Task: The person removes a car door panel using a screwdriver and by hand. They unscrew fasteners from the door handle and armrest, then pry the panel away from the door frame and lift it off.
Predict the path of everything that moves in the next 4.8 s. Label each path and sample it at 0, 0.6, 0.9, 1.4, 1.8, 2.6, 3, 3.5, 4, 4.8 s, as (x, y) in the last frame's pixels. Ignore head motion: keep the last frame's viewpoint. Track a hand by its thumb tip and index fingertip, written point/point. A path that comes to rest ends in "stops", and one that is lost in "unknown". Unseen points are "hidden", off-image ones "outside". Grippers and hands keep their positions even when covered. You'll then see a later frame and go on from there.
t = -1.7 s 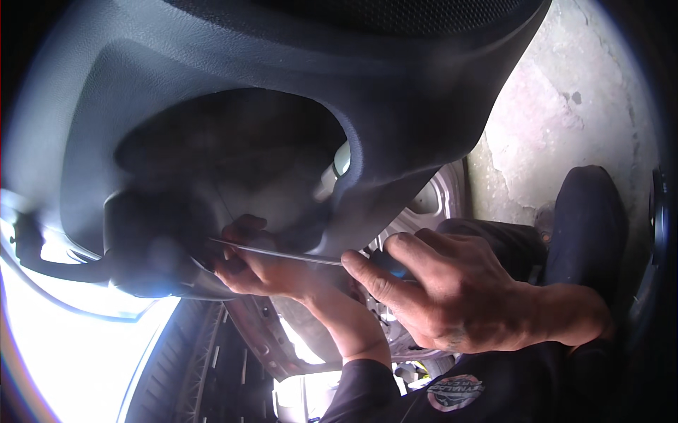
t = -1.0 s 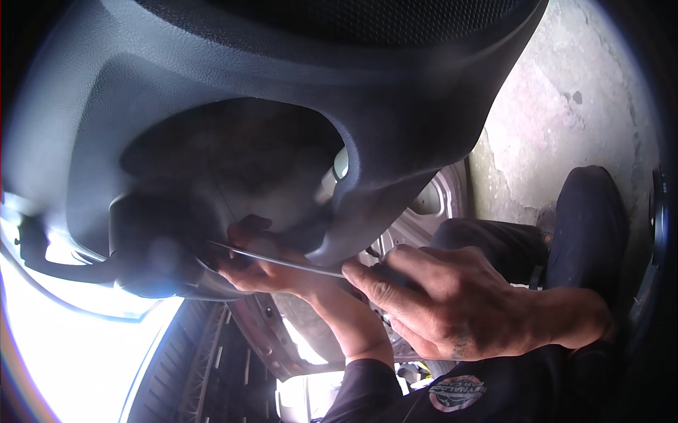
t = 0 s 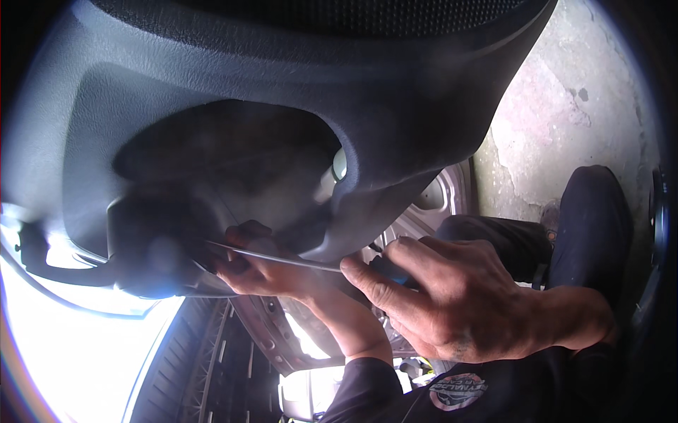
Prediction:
long screwdriver with blue and black handle: (335, 270) (333, 263) (335, 258) (332, 263) (332, 300) (330, 275) (329, 280) (331, 291) (332, 267) (337, 280)
small dark plastic screw cover: (202, 268) (202, 267) (203, 264) (202, 269) (203, 267) (199, 270) (199, 269) (197, 269) (215, 260) (209, 264)
left hand: (234, 232)/(236, 235) (236, 231)/(229, 228) (237, 227)/(225, 224) (234, 235)/(218, 233) (235, 236)/(217, 234) (218, 268)/(233, 249) (227, 253)/(233, 236) (237, 248)/(209, 249) (242, 225)/(230, 220) (247, 236)/(226, 236)
right hand: (393, 310)/(353, 258) (389, 303)/(357, 256) (387, 297)/(361, 249) (382, 301)/(355, 252) (387, 338)/(339, 285) (390, 327)/(346, 265) (391, 329)/(347, 271) (382, 328)/(348, 273) (374, 291)/(356, 248) (391, 313)/(355, 261)

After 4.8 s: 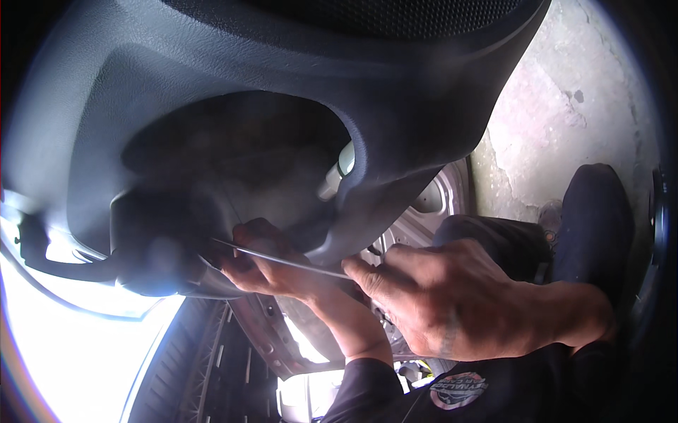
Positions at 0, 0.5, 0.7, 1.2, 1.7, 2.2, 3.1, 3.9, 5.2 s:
long screwdriver with blue and black handle: (339, 275) (344, 256) (342, 267) (349, 253) (357, 254) (349, 247) (342, 250) (343, 239) (357, 227)
small dark plastic screw cover: (209, 262) (215, 257) (216, 259) (227, 248) (243, 231) (247, 221) (245, 217) (250, 214) (255, 208)
left hand: (248, 235)/(226, 234) (247, 219)/(226, 220) (245, 222)/(225, 224) (253, 212)/(240, 209) (261, 206)/(243, 203) (265, 196)/(244, 191) (262, 195)/(242, 188) (269, 194)/(242, 187) (272, 190)/(251, 182)
right hand: (393, 308)/(358, 255) (388, 289)/(371, 245) (389, 292)/(368, 253) (386, 278)/(364, 242) (373, 262)/(387, 257) (358, 256)/(377, 249) (348, 259)/(364, 251) (348, 250)/(359, 235) (352, 241)/(364, 225)

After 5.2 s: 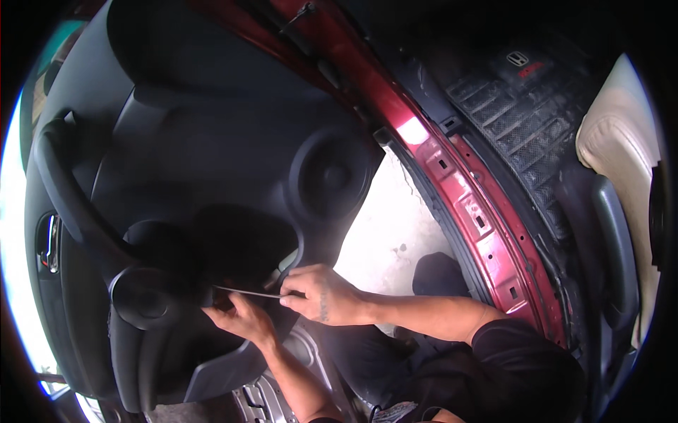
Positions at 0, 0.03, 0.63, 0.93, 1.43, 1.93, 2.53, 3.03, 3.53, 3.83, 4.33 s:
long screwdriver with blue and black handle: (285, 297) (285, 297) (285, 299) (278, 296) (282, 298) (286, 282) (271, 290) (262, 321) (255, 324) (250, 319) (249, 321)
small dark plastic screw cover: (207, 297) (206, 298) (207, 297) (203, 296) (201, 297) (205, 296) (200, 298) (176, 312) (162, 317) stops
left hand: (224, 286)/(210, 279) (224, 287)/(210, 279) (223, 285)/(210, 278) (223, 287)/(207, 278) (220, 285)/(204, 279) (218, 283)/(210, 277) (210, 297)/(208, 291) (182, 310)/(190, 308) (173, 314)/(180, 313) stops
right hand: (284, 303)/(287, 299) (284, 302)/(286, 298) (283, 301)/(287, 297) (278, 297)/(283, 301) (281, 296)/(283, 296) (290, 282)/(282, 273) (289, 291)/(274, 283) (282, 332)/(278, 323) (276, 335)/(275, 328) stops

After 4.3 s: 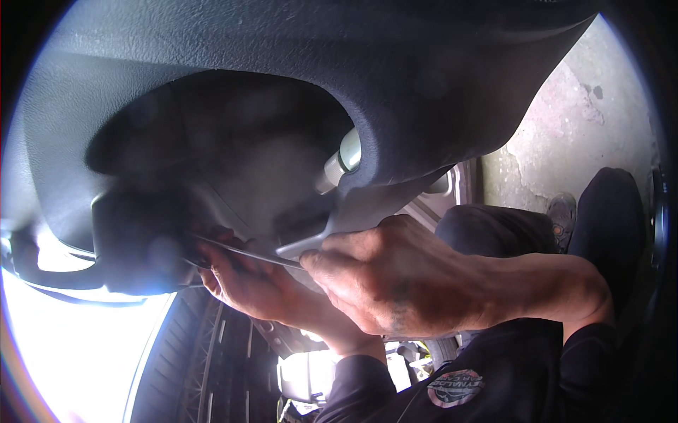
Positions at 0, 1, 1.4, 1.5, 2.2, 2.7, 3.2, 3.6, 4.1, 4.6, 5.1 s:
long screwdriver with blue and black handle: (299, 264) (299, 270) (301, 270) (303, 269) (300, 266) (291, 274) (305, 277) (311, 263) (327, 263) (332, 237) (336, 231)
small dark plastic screw cover: (195, 262) (201, 263) (195, 261) (195, 264) (191, 265) (193, 267) (214, 258) (233, 235) (245, 210) stops
left hand: (203, 255)/(218, 241) (207, 256)/(218, 238) (217, 240)/(214, 235) (217, 230)/(213, 224) (220, 214)/(214, 209) (218, 214)/(210, 209) (226, 219)/(215, 213) (250, 207)/(231, 201) (247, 196)/(237, 189) (247, 199)/(237, 187) (237, 203)/(249, 189)
right hand: (338, 285)/(342, 281) (324, 281)/(342, 281) (321, 288)/(342, 286) (326, 287)/(347, 284) (323, 286)/(339, 278) (305, 281)/(318, 274) (305, 277)/(326, 273) (305, 267)/(340, 269) (307, 262)/(336, 261) (312, 244)/(332, 232) (315, 235)/(338, 223)

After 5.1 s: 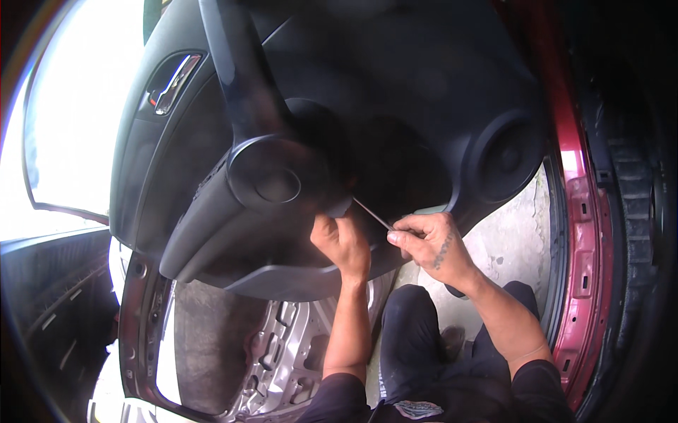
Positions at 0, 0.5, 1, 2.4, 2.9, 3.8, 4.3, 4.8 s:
long screwdriver with blue and black handle: (400, 237) (401, 241) (404, 236) (410, 243) (416, 248) (415, 248) (409, 238) (412, 234)
left hand: (339, 199)/(346, 199) (344, 194)/(349, 189) (343, 192)/(348, 184) (341, 192)/(345, 180) (350, 193)/(344, 181) (352, 194)/(350, 185) (350, 193)/(357, 189) (343, 195)/(350, 197)
right hand: (395, 232)/(395, 238) (393, 236)/(393, 242) (396, 229)/(400, 230) (388, 226)/(395, 224) (388, 226)/(395, 221) (390, 227)/(402, 227) (392, 225)/(396, 220) (392, 225)/(396, 217)

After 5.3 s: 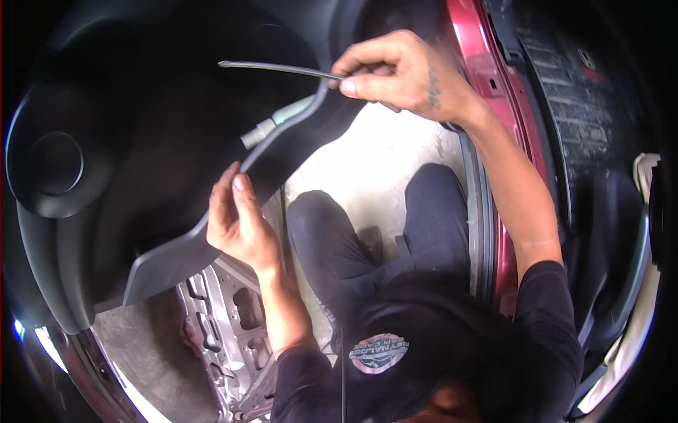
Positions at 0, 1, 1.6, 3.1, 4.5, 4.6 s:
long screwdriver with blue and black handle: (350, 80) (413, 108) (370, 185) (457, 300) (437, 302) (438, 302)
small mint-green spray bottle: (287, 115) (287, 115) (275, 121) (416, 262) (395, 263) (396, 264)
small silver screw: hidden (341, 113) (329, 181) hidden hidden hidden
left hand: (236, 174)/(230, 162) (257, 160)/(241, 137) (260, 181)/(241, 174) (226, 197)/(228, 197) (338, 159)/(331, 146) (339, 159)/(330, 149)
right hand: (342, 89)/(338, 81) (349, 115)/(340, 112) (339, 162)/(315, 170) (419, 284)/(408, 294) (399, 291)/(389, 288) (399, 293)/(388, 289)

